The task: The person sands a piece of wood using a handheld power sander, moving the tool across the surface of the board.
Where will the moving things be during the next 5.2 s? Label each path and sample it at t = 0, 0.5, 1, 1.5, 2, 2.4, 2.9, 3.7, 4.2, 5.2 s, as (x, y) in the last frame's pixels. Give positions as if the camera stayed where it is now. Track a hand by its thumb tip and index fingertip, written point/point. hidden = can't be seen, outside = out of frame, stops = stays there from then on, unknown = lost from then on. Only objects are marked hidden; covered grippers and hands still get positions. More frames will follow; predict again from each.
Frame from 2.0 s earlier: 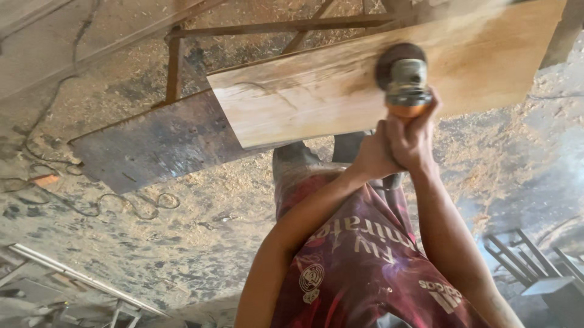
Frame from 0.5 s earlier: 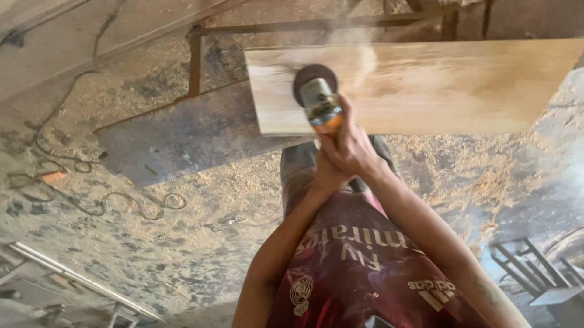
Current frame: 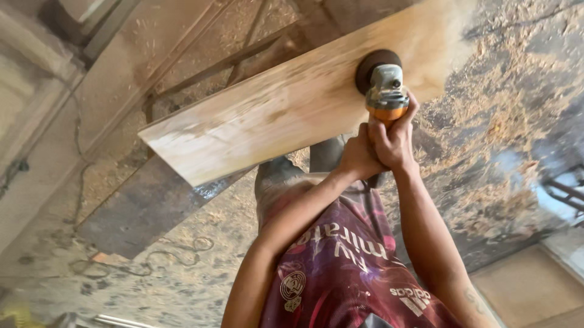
orange and grey handheld disc sander: (387, 102) (503, 120) (491, 162) (484, 163) (483, 161) (477, 156) (489, 163) (489, 167) (329, 238) (235, 252)
pale wooden board: (306, 98) (306, 98) (321, 95) (322, 86) (318, 68) (307, 63) (301, 60) (357, 75) (318, 69) (320, 76)
left hand: (396, 162)/(373, 132) (387, 154)/(394, 124) (328, 144)/(347, 122) (344, 143)/(339, 122) (304, 87)/(284, 92) (308, 150)/(305, 103) (301, 137)/(316, 111) (295, 187)/(297, 174) (219, 188)/(203, 188) (210, 186)/(200, 184)
right hand: (378, 119)/(406, 90) (502, 123)/(525, 114) (474, 170)/(512, 166) (468, 169)/(500, 161) (469, 165)/(503, 156) (464, 162)/(499, 154) (473, 168)/(500, 159) (471, 175)/(489, 162) (322, 247)/(324, 225) (242, 259)/(220, 237)

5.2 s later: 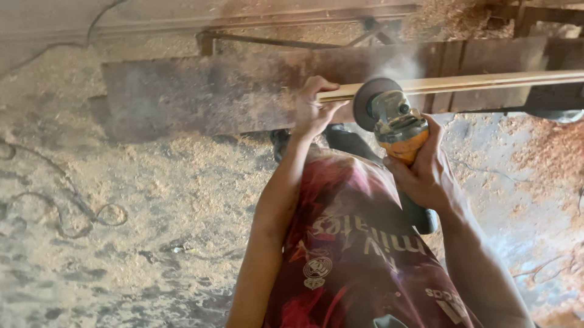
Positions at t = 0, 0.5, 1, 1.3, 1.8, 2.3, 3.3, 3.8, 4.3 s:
orange and grey handheld disc sander: (403, 142) (519, 143) outside outside outside (554, 135) (437, 144) outside outside
pale wooden board: (452, 85) (453, 97) (449, 103) (448, 106) (439, 107) (461, 94) (467, 84) (443, 106) (478, 90)
left hand: (349, 98)/(338, 91) (361, 103)/(354, 96) (375, 110)/(368, 106) (376, 118)/(369, 111) (380, 120)/(372, 112) (371, 106)/(364, 102) (373, 103)/(362, 95) (381, 120)/(371, 114) (417, 113)/(410, 86)
right hand: (389, 159)/(421, 113) (502, 159)/(542, 136) outside outside outside (538, 143)/(574, 125) (433, 168)/(458, 124) outside outside

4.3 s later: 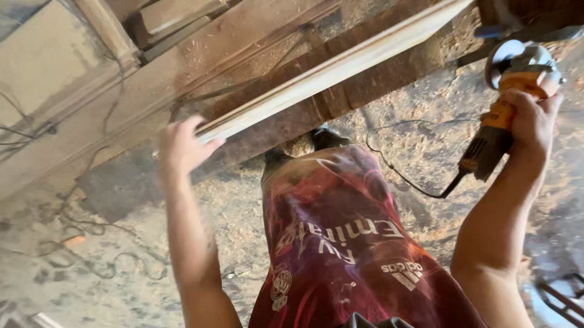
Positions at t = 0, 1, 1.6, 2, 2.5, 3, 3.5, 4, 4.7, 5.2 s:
orange and grey handheld disc sander: (518, 91) (447, 144) (321, 133) (273, 101) (289, 83) (380, 36) (356, 52) (260, 112) (198, 113) (288, 99)
pale wooden board: (338, 69) (293, 94) (289, 87) (290, 101) (290, 101) (290, 101) (290, 101) (290, 101) (285, 97) (247, 128)
left hand: (219, 144)/(204, 126) (272, 125)/(265, 124) (220, 116)/(182, 89) (219, 126)/(181, 107) (341, 118)/(318, 104) (409, 81)/(387, 74) (375, 101)/(358, 88) (288, 151)/(278, 140) (196, 192)/(201, 185) (138, 207)/(153, 202)
right hand: (510, 103)/(538, 88) (439, 150)/(461, 143) (310, 151)/(332, 126) (267, 124)/(289, 88) (288, 94)/(298, 59) (371, 48)/(392, 18) (345, 68)/(365, 37) (250, 127)/(260, 97) (204, 135)/(199, 103) (280, 114)/(294, 85)

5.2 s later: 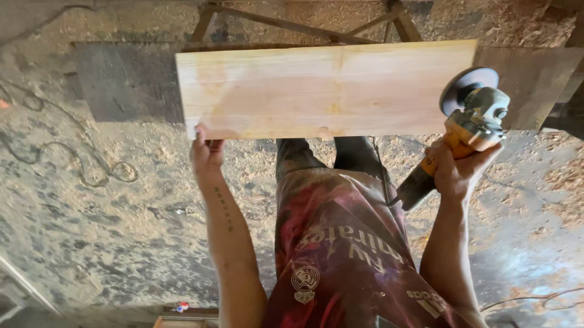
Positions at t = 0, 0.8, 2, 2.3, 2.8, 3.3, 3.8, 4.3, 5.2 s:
orange and grey handheld disc sander: (465, 138) (403, 98) (501, 90) (452, 79) (343, 69) (293, 78) (409, 81) (484, 87) (237, 80)
pale wooden board: (330, 93) (354, 81) stops
left hand: (193, 128)/(205, 126) (339, 150)/(325, 133) (483, 149)/(470, 118) (443, 141)/(428, 107) (358, 125)/(340, 94) (333, 123)/(322, 108) (416, 140)/(409, 120) (459, 147)/(447, 115) (281, 134)/(249, 99)
right hand: (445, 146)/(483, 131) (386, 115)/(423, 91) (486, 100)/(526, 90) (436, 89)/(474, 74) (328, 82)/(354, 57) (290, 97)/(308, 60) (398, 93)/(432, 67) (466, 98)/(505, 87) (228, 92)/(238, 59)

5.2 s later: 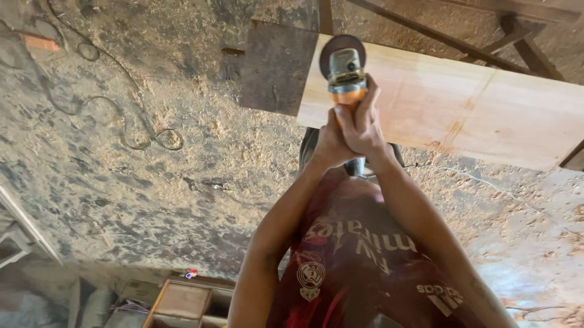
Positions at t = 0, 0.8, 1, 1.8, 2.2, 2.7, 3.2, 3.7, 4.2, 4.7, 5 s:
orange and grey handheld disc sander: (348, 89) (335, 85) (361, 91) (529, 123) (544, 129) (346, 98) (393, 122) (496, 144) (539, 151) (381, 122) (329, 115)
left hand: (372, 150)/(347, 107) (363, 139)/(343, 102) (381, 151)/(361, 113) (513, 188)/(494, 147) (495, 185)/(492, 143) (369, 150)/(348, 112) (409, 180)/(387, 144) (483, 206)/(465, 163) (489, 206)/(486, 165) (394, 181)/(375, 143) (361, 166)/(338, 132)
right hand: (341, 102)/(365, 73) (333, 99)/(357, 71) (355, 104)/(382, 76) (524, 133)/(557, 119) (528, 136)/(558, 134) (340, 110)/(362, 90) (380, 140)/(387, 132) (488, 156)/(488, 149) (528, 163)/(524, 153) (374, 136)/(387, 127) (324, 134)/(347, 113)

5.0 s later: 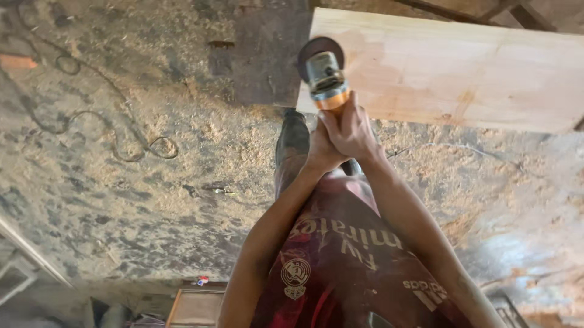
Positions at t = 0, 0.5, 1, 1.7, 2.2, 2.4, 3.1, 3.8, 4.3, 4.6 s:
orange and grey handheld disc sander: (329, 94) (428, 110) (528, 122) (341, 85) (397, 108) (382, 100) (432, 119) (443, 124) (341, 111) (385, 121)
left hand: (363, 146)/(338, 111) (431, 167)/(415, 132) (488, 179)/(479, 140) (367, 139)/(344, 101) (397, 166)/(379, 130) (390, 151)/(375, 121) (438, 172)/(421, 137) (425, 171)/(416, 138) (361, 158)/(345, 127) (381, 170)/(366, 139)
right hand: (325, 114)/(347, 92) (423, 123)/(435, 111) (517, 130)/(515, 126) (333, 101)/(350, 91) (388, 119)/(393, 110) (367, 112)/(370, 110) (427, 133)/(439, 126) (438, 135)/(446, 124) (338, 127)/(354, 116) (371, 133)/(379, 125)

